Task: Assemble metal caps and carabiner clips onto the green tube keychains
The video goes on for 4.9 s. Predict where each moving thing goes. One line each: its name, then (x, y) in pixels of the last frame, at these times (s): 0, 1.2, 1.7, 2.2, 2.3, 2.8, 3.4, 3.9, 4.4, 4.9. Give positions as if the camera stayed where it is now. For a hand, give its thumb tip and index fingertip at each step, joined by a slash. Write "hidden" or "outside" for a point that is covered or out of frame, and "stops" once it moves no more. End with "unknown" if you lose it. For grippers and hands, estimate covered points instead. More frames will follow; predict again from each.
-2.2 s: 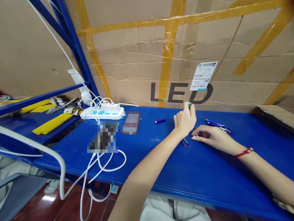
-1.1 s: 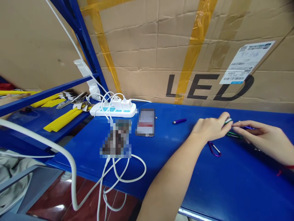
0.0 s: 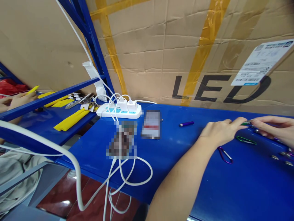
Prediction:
green tube keychain body: (245, 124) (251, 129) (255, 129) (259, 128) (261, 129) (252, 149) (248, 147) (240, 138) (242, 138) (245, 141)
left hand: (248, 127)/(245, 120) (239, 126)/(251, 122) (241, 127)/(253, 124) (259, 131)/(258, 127) (263, 133)/(260, 131) (254, 151)/(255, 154) (251, 149)/(254, 150) (245, 139)/(250, 138) (243, 139)/(247, 137) (247, 144)/(250, 146)

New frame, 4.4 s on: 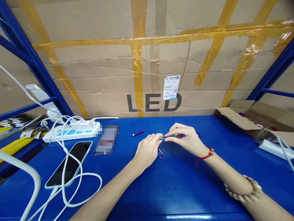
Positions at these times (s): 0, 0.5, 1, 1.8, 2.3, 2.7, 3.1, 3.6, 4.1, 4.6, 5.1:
green tube keychain body: (160, 139) (161, 141) (161, 144) (161, 141) (163, 146) (163, 145) (160, 137) (161, 140) (160, 144) (160, 145) (162, 149)
left hand: (160, 140)/(163, 137) (161, 142)/(165, 143) (160, 145)/(162, 148) (162, 142)/(166, 139) (163, 148)/(164, 151) (163, 145)/(168, 143) (159, 138)/(163, 136) (161, 140)/(166, 141) (161, 146)/(164, 147) (161, 146)/(160, 149) (162, 150)/(161, 153)
right hand: (165, 139)/(165, 137) (166, 140)/(165, 141) (165, 141)/(166, 143) (164, 140)/(170, 144) (166, 145)/(168, 148) (164, 145)/(168, 149) (166, 138)/(164, 135) (169, 138)/(164, 138) (168, 141)/(164, 143) (166, 143)/(164, 145) (165, 149)/(165, 150)

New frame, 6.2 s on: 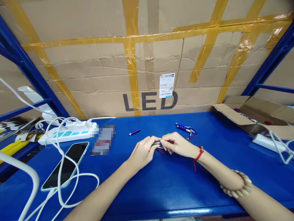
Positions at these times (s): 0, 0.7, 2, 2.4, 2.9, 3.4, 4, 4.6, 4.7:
green tube keychain body: (155, 144) (157, 146) (158, 141) (160, 144) (158, 144) (156, 143) (162, 147) (158, 144) (155, 141)
left hand: (158, 144)/(162, 143) (160, 146)/(161, 149) (158, 140)/(162, 140) (159, 144)/(163, 146) (159, 144)/(160, 148) (159, 143)/(159, 145) (162, 148)/(164, 150) (160, 144)/(162, 145) (160, 142)/(161, 142)
right hand: (159, 141)/(167, 151) (161, 144)/(169, 153) (161, 140)/(161, 139) (163, 144)/(164, 143) (161, 144)/(164, 144) (160, 141)/(162, 143) (164, 149)/(170, 150) (161, 143)/(167, 146) (160, 140)/(166, 142)

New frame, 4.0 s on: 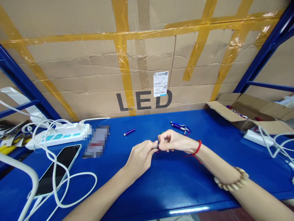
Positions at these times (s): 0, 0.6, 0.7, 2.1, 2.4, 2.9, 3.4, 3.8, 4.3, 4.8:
green tube keychain body: (155, 147) (152, 144) (149, 141) (147, 145) (147, 147) (148, 147) (148, 147) (148, 146) (147, 144) (148, 141)
small silver metal cap: hidden hidden hidden hidden hidden hidden (163, 129) (159, 130) (158, 127) (155, 134)
left hand: (155, 148)/(157, 150) (154, 144)/(156, 145) (153, 142)/(154, 142) (155, 139)/(156, 138) (155, 139)/(157, 139) (156, 140)/(157, 140) (156, 140)/(157, 140) (155, 140)/(157, 140) (153, 138)/(156, 137) (153, 139)/(155, 138)
right hand: (157, 149)/(163, 150) (154, 143)/(160, 145) (153, 140)/(159, 141) (178, 136)/(174, 134) (176, 135)/(172, 135) (175, 136)/(172, 135) (166, 132)/(163, 130) (161, 132)/(157, 130) (158, 129)/(154, 127) (157, 134)/(152, 132)

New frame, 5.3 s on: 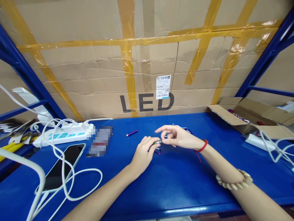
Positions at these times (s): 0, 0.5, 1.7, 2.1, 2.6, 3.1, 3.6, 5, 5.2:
green tube keychain body: (153, 144) (154, 148) (154, 144) (150, 142) (148, 141) (150, 145) (153, 147) (150, 144) (147, 144)
small silver metal cap: (160, 142) (162, 145) (157, 143) (158, 140) (155, 137) (156, 141) (159, 145) (158, 140) (158, 136)
left hand: (158, 143)/(162, 143) (160, 146)/(162, 147) (155, 144)/(160, 140) (154, 140)/(159, 139) (152, 139)/(156, 137) (154, 143)/(157, 141) (156, 147)/(158, 146) (157, 141)/(159, 141) (154, 138)/(156, 138)
right hand: (161, 141)/(155, 133) (161, 146)/(166, 138) (156, 142)/(163, 152) (157, 138)/(163, 149) (155, 139)/(157, 137) (156, 141)/(157, 141) (156, 146)/(162, 148) (158, 139)/(163, 147) (157, 136)/(160, 141)

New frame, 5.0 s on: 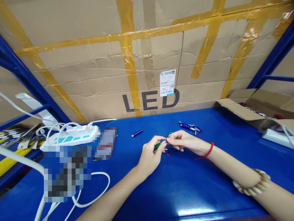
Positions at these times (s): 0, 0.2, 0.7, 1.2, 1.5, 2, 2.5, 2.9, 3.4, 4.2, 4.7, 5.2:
green tube keychain body: (158, 145) (155, 145) (152, 142) (148, 139) (151, 142) (145, 142) (146, 143) (147, 143) (145, 139) (143, 138) (143, 138) (139, 136)
silver button battery: hidden hidden hidden (140, 118) (140, 118) (141, 119) (141, 120) (152, 128) (141, 136) (143, 137) (143, 138) hidden
left hand: (165, 142)/(168, 142) (162, 139)/(164, 139) (154, 131)/(155, 137) (148, 128)/(150, 137) (150, 130)/(153, 144) (145, 130)/(146, 145) (146, 130)/(146, 145) (149, 132)/(147, 145) (146, 131)/(145, 144) (144, 130)/(144, 141) (145, 128)/(144, 142) (140, 130)/(141, 141)
right hand: (166, 141)/(172, 148) (165, 136)/(168, 141) (178, 129)/(175, 129) (178, 134)/(176, 134) (174, 130)/(171, 130) (140, 117)/(144, 117) (143, 119)/(145, 118) (155, 129)/(154, 128) (145, 134)/(145, 134) (146, 136)/(147, 136) (145, 137)/(146, 138) (150, 127)/(147, 123)

